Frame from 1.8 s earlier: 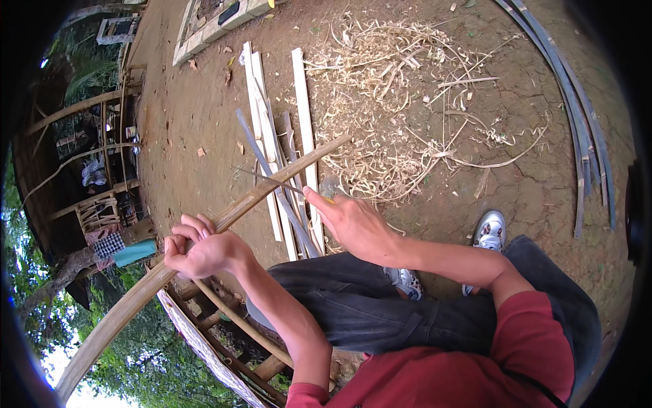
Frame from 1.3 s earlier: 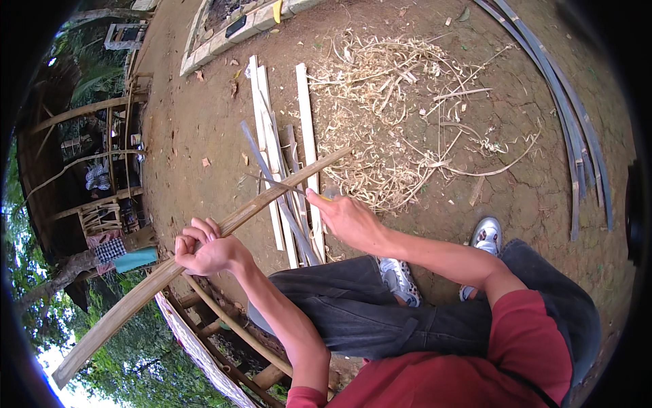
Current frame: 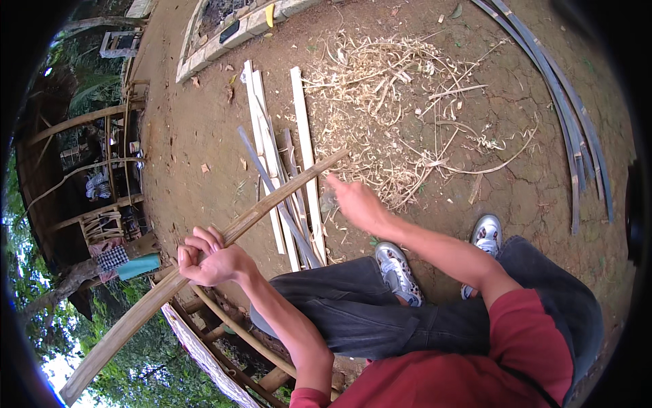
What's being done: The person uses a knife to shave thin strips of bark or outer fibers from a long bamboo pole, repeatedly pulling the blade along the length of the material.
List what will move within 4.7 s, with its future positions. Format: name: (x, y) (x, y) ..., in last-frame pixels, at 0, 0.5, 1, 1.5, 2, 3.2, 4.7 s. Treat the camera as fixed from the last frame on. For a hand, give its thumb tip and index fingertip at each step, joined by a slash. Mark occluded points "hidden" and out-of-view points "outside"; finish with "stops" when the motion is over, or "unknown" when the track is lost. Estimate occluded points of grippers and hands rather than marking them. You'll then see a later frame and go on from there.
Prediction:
long flat bamboo strip: (232, 234) (228, 237) (237, 242) (236, 242) (240, 235) (264, 238) (246, 219)
knife with yellow wooden handle: (326, 182) (328, 184) (288, 211) (322, 197) (334, 179) (434, 26) (361, 139)
left hand: (182, 250)/(199, 264) (179, 251)/(197, 262) (186, 259)/(207, 268) (186, 258)/(204, 266) (187, 257)/(207, 266) (167, 320)/(180, 323) (203, 239)/(221, 248)
right hand: (342, 195)/(331, 179) (342, 202)/(327, 186) (322, 222)/(308, 201) (340, 202)/(328, 194) (351, 197)/(336, 176) (402, 118)/(440, 35) (378, 170)/(359, 143)

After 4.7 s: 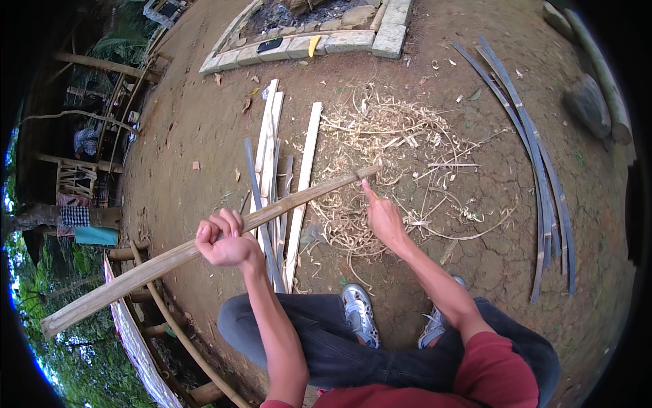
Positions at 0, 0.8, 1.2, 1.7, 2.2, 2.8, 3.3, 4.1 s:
long flat bamboo strip: (250, 221) (262, 216) (265, 218) (270, 211) (263, 218) (169, 192) (162, 63) (332, 112)
knife with yellow wooden handle: (364, 185) (358, 187) (354, 188) (376, 183) (364, 189) (395, 61) outside hidden
left hand: (202, 226)/(215, 241) (212, 222)/(225, 239) (214, 223)/(226, 241) (218, 214)/(230, 233) (216, 219)/(231, 236) (192, 172)/(201, 190) (194, 59)/(189, 87) (348, 32)/(328, 47)
right hand: (370, 215)/(361, 188) (376, 213)/(367, 185) (373, 212)/(365, 186) (382, 207)/(373, 182) (379, 205)/(373, 186) (404, 90)/(405, 79) outside outside

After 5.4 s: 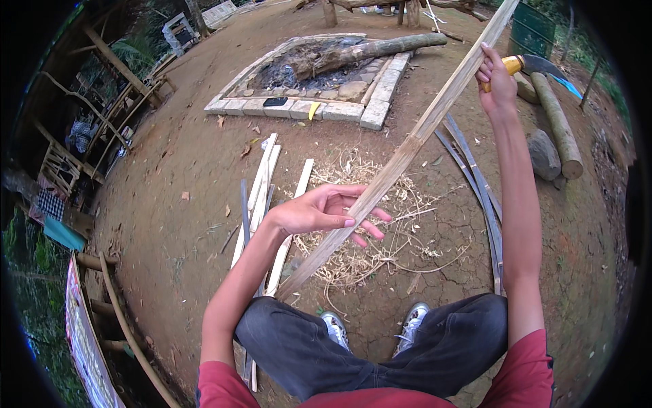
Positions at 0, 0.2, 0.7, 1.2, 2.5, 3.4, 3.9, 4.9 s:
long flat bamboo strip: (413, 145) (411, 145) (401, 142) (439, 68) (335, 123) (329, 170) (328, 185) (252, 170)
knife with yellow wooden handle: (524, 63) (524, 61) (518, 51) (537, 66) (404, 91) (421, 139) (423, 163) (366, 162)
left hand: (358, 223)/(385, 194) (354, 234)/(383, 190) (343, 232)/(368, 187) (305, 233)/(327, 228) (209, 209)/(214, 216) (211, 210)/(219, 217) (215, 207)/(223, 214) (194, 151)/(218, 165)
right hand: (482, 45)/(490, 57) (483, 42)/(491, 54) (475, 33)/(482, 46) (484, 31)/(486, 41) (401, 125)/(421, 78) (480, 205)/(357, 150) (481, 200)/(344, 196) (378, 184)/(384, 184)

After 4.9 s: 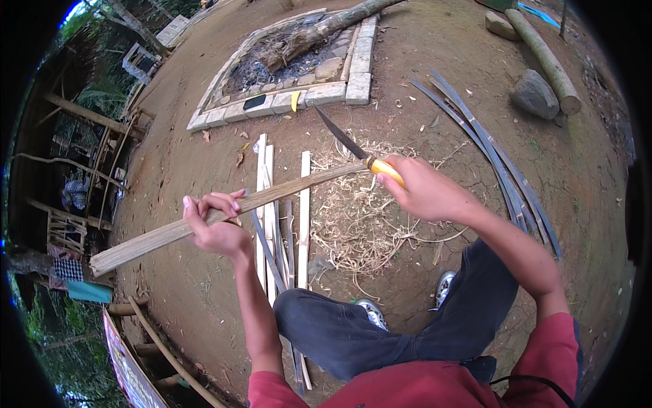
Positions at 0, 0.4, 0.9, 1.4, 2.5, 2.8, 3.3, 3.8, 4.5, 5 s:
long flat bamboo strip: (250, 202) (250, 183) (287, 177) (305, 175) (304, 165) (315, 169) (328, 169) (329, 161) (339, 168) (345, 166)
knife with yellow wooden handle: (365, 157) (341, 181) (343, 195) (351, 197) (366, 182) (365, 180) (370, 185) (374, 183) (368, 179) (369, 171)
left hand: (185, 203)/(213, 208) (151, 180)/(185, 197) (173, 171)/(210, 196) (190, 166)/(231, 195) (204, 148)/(241, 181) (208, 154)/(251, 181) (202, 221)/(256, 177) (194, 225)/(257, 173) (200, 227)/(264, 175) (206, 226)/(268, 174)
right hand: (384, 179)/(389, 176) (355, 201)/(361, 198) (359, 217)/(370, 210) (371, 216)/(382, 209) (384, 215)/(385, 180) (382, 211)/(384, 178) (388, 211)/(390, 180) (384, 210)/(386, 180) (386, 211)/(389, 178) (388, 211)/(392, 179)

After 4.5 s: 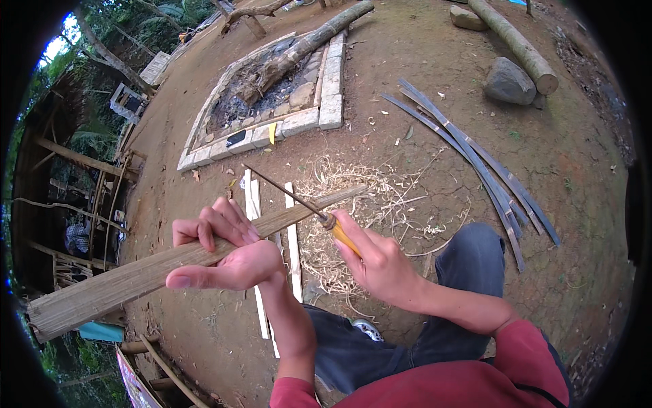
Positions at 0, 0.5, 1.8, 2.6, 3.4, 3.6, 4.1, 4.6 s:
long flat bamboo strip: (262, 227) (266, 225) (288, 224) (288, 228) (274, 223) (276, 220) (271, 215) (266, 218)
knife with yellow wooden handle: (321, 215) (321, 208) (343, 212) (350, 224) (345, 210) (349, 206) (337, 203) (350, 207)
left hand: (161, 290)/(208, 240) (163, 289)/(209, 240) (180, 306)/(227, 245) (187, 310)/(233, 242) (176, 296)/(221, 232) (174, 295)/(220, 232) (170, 292)/(217, 231) (162, 285)/(210, 230)
right hand: (343, 243)/(342, 211) (345, 242)/(345, 211) (360, 242)/(364, 216) (365, 246)/(375, 236) (371, 239)/(366, 207) (366, 242)/(364, 208) (359, 244)/(354, 212) (372, 238)/(366, 218)

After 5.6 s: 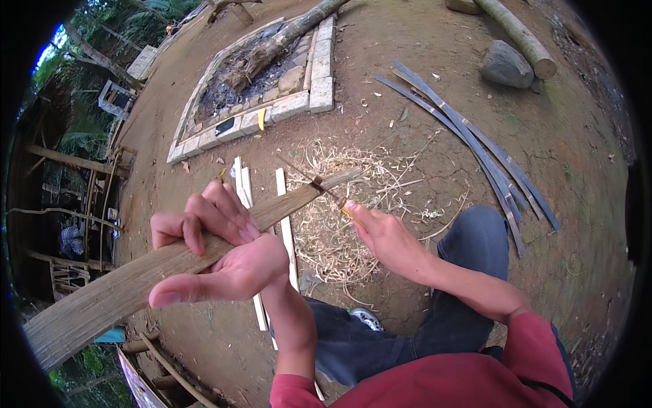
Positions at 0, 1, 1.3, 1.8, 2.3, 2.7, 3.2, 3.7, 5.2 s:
long flat bamboo strip: (262, 216) (255, 224) (245, 224) (248, 215) (256, 215) (251, 216) (253, 216) (265, 211) (293, 196)
knife with yellow wooden handle: (337, 200) (336, 209) (335, 207) (339, 187) (334, 184) (345, 163) (344, 182) (346, 208) (348, 187)
left hand: (153, 320)/(202, 240) (140, 299)/(190, 240) (129, 288)/(179, 231) (131, 297)/(183, 231) (135, 301)/(188, 228) (132, 293)/(183, 225) (130, 293)/(182, 228) (134, 293)/(189, 224) (186, 227)/(239, 208)
right hand: (356, 231)/(349, 203) (362, 238)/(352, 215) (356, 228)/(355, 212) (358, 222)/(351, 189) (353, 221)/(349, 196) (364, 212)/(367, 173) (358, 223)/(366, 190) (362, 235)/(362, 218) (362, 229)/(371, 201)

